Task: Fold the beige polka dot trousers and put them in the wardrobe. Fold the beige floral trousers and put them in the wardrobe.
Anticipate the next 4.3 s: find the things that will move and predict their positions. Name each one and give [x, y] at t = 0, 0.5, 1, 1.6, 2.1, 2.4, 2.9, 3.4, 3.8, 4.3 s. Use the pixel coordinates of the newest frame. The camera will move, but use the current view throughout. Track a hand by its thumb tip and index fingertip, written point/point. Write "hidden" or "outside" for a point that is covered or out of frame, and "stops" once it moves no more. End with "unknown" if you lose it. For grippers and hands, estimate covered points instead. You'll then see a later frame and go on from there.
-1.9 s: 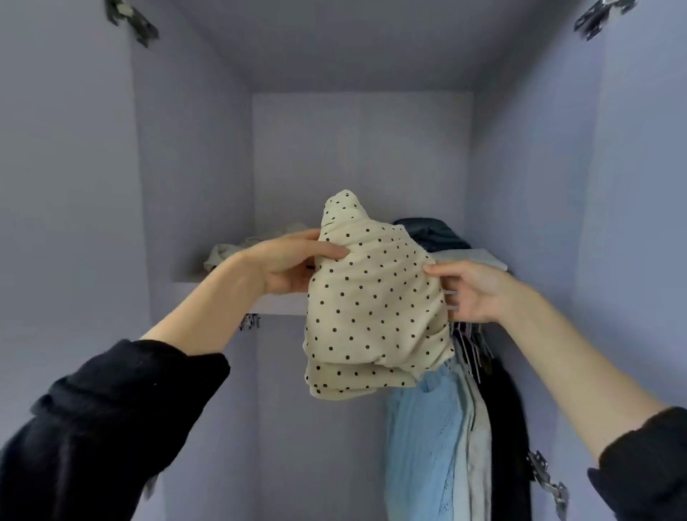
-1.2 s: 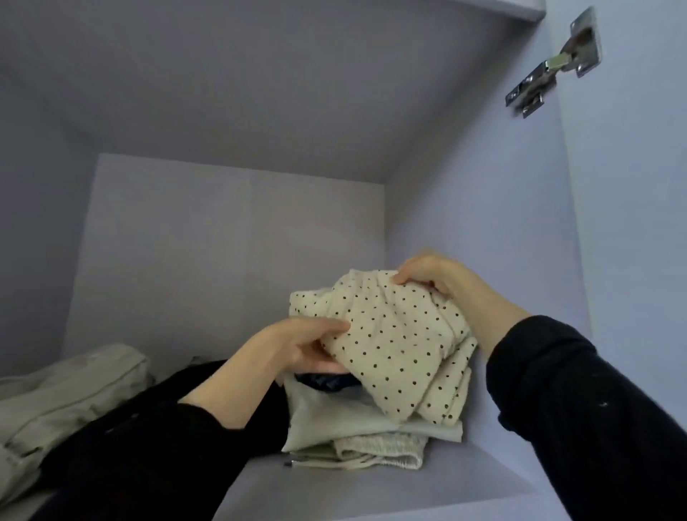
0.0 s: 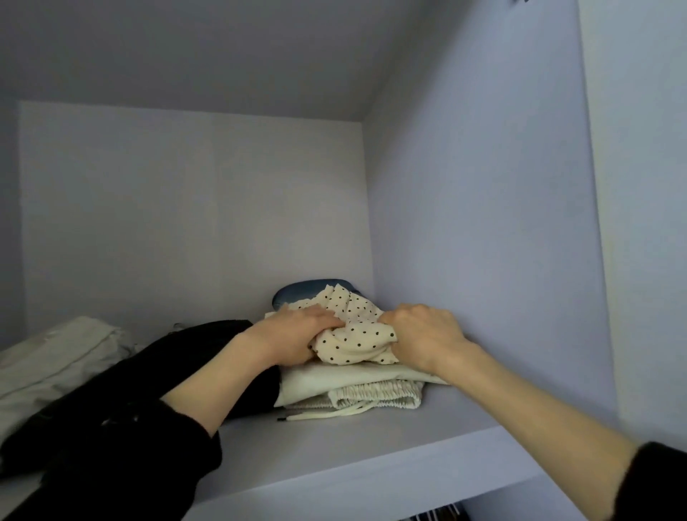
beige polka dot trousers: [352, 331] [385, 347] [376, 344] outside hidden hidden hidden hidden hidden hidden
left hand: [315, 344]/[347, 321] [363, 298]/[375, 291] [357, 343]/[359, 343] unknown
right hand: [396, 332]/[373, 314] [422, 346]/[395, 321] [419, 343]/[415, 320] unknown

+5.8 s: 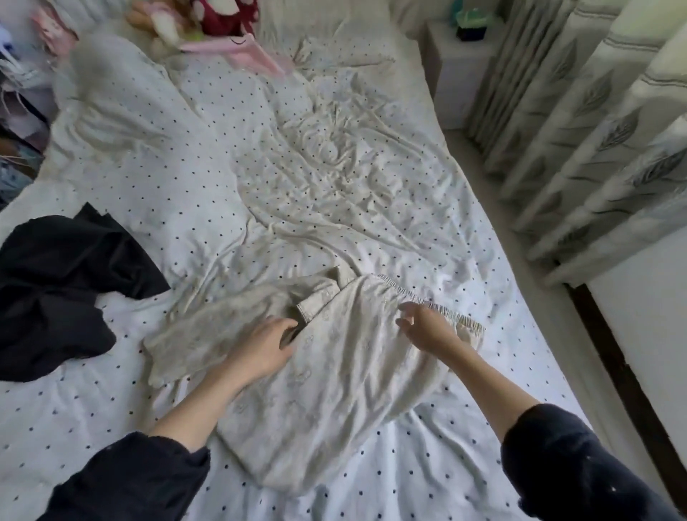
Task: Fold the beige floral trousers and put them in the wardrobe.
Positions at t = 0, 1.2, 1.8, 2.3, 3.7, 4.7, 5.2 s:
beige floral trousers: [327, 371] [362, 315] [331, 127] [321, 180] [348, 358] [411, 351] [417, 355]
left hand: [294, 345]/[295, 323] [324, 304]/[318, 302] outside [256, 136]/[259, 139] [433, 385]/[438, 365] [520, 383]/[516, 354] [538, 418]/[530, 389]
right hand: [399, 315]/[398, 307] [489, 193]/[472, 188] outside [495, 122]/[488, 116] [482, 339]/[475, 352] [535, 332]/[533, 350] [560, 413]/[576, 416]

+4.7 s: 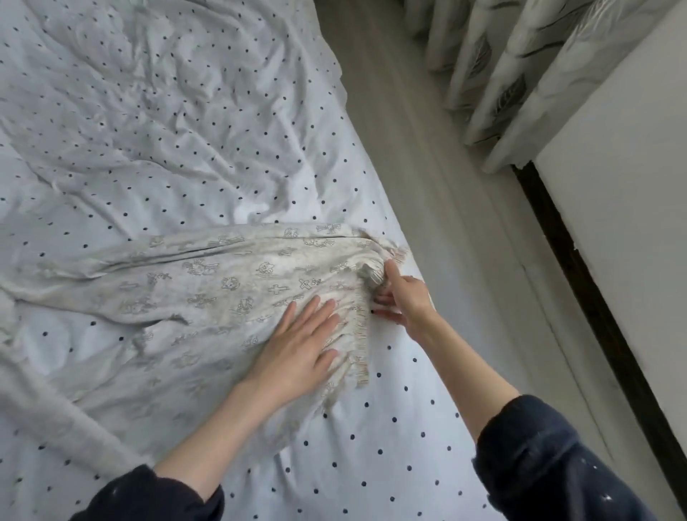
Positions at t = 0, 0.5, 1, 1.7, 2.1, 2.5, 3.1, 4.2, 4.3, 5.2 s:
beige floral trousers: [231, 317] [243, 315] [252, 301] [281, 310] [278, 312] [256, 323] [236, 330] [223, 358] [227, 350] [166, 287]
left hand: [340, 343]/[342, 301] [359, 385]/[363, 344] [252, 412]/[265, 370] outside/[7, 330] outside outside outside outside outside outside
right hand: [381, 261]/[379, 286] [413, 362]/[426, 366] [373, 379]/[389, 341] [48, 399]/[78, 371] [57, 449]/[71, 467] outside/[17, 391] outside outside outside outside

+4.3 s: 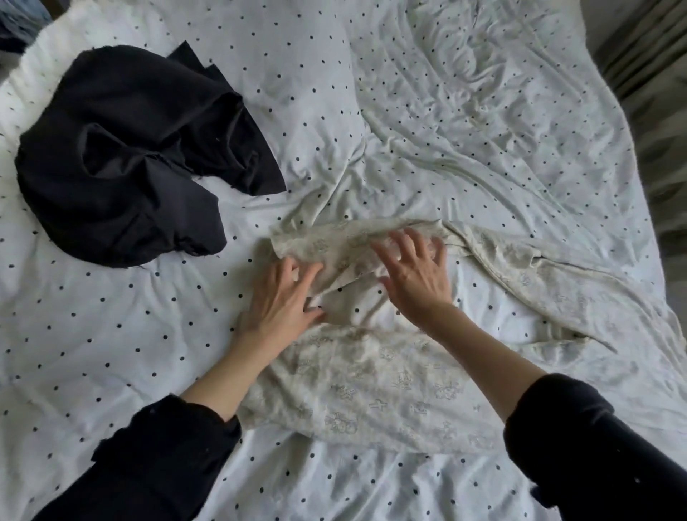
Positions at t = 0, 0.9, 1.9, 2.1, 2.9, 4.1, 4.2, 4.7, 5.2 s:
beige floral trousers: [472, 344] [500, 277] [490, 303] [490, 303] [459, 317] [475, 294] [461, 294] [449, 301] [468, 302]
left hand: [322, 311]/[315, 270] [259, 145]/[272, 140] [296, 298]/[302, 248] [385, 326]/[392, 286] [532, 444]/[546, 413] [579, 309]/[584, 311] [580, 271]/[569, 268] [544, 238]/[531, 235] [484, 247]/[493, 231]
right hand: [380, 271]/[373, 237] [379, 205]/[381, 203] [435, 324]/[430, 295] [499, 378]/[492, 347] outside outside outside [670, 301]/[661, 294] [552, 287]/[545, 267]

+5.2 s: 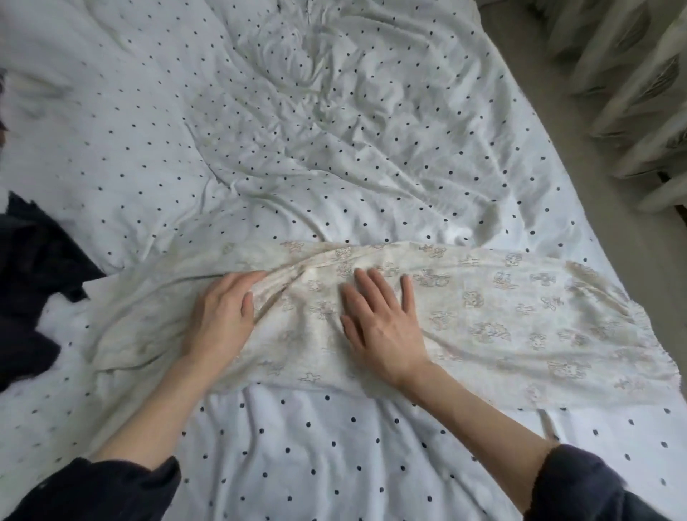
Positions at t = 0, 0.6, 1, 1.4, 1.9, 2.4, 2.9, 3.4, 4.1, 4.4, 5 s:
beige floral trousers: [365, 322] [354, 309] [331, 303] [312, 300] [303, 299] [304, 285] [300, 283] [281, 297] [313, 295] [329, 304] [383, 306]
left hand: [245, 296]/[260, 272] [168, 383]/[174, 367] [115, 310]/[124, 306] [121, 358]/[98, 374] [87, 271]/[96, 276] [89, 337]/[100, 354] [92, 368]/[90, 370] [84, 367]/[75, 373] [55, 360]/[52, 356] [46, 306]/[57, 280] [160, 383]/[163, 355]
right hand: [344, 315]/[347, 288] [233, 348]/[223, 326] [164, 319]/[167, 296] [140, 307]/[141, 302] [130, 253]/[147, 256] [95, 334]/[101, 324] [89, 366]/[98, 349] [106, 285]/[126, 274] [117, 338]/[123, 307] [124, 299]/[138, 287] [223, 318]/[222, 326]

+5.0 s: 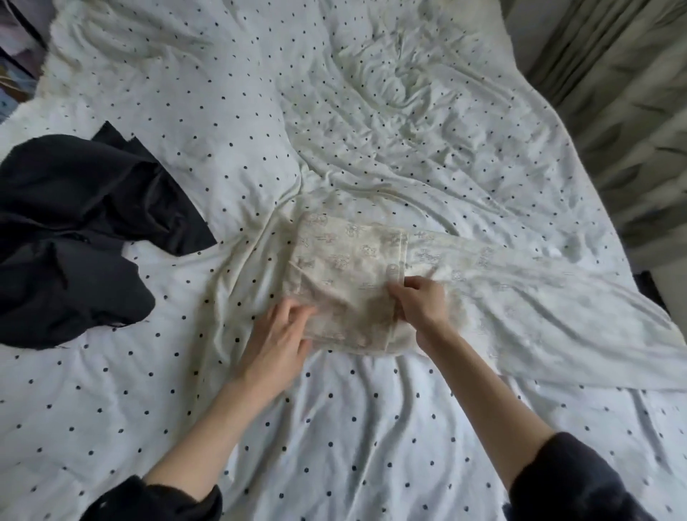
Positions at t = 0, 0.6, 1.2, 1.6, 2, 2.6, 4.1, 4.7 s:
beige floral trousers: [467, 306] [454, 305] [594, 310] [572, 321] [567, 321] [608, 330] [519, 318] [510, 320]
left hand: [308, 342]/[313, 315] [291, 295]/[291, 289] [525, 292]/[520, 275] [430, 295]/[407, 284] [461, 306]/[461, 282] [554, 303]/[533, 285] [508, 292]/[502, 281] [485, 265]/[462, 249]
right hand: [386, 286]/[386, 293] [352, 287]/[361, 255] [544, 285]/[506, 282] [526, 321]/[526, 293] [480, 314]/[482, 278] [638, 341]/[630, 320] [572, 317]/[550, 332] [541, 333]/[566, 354]

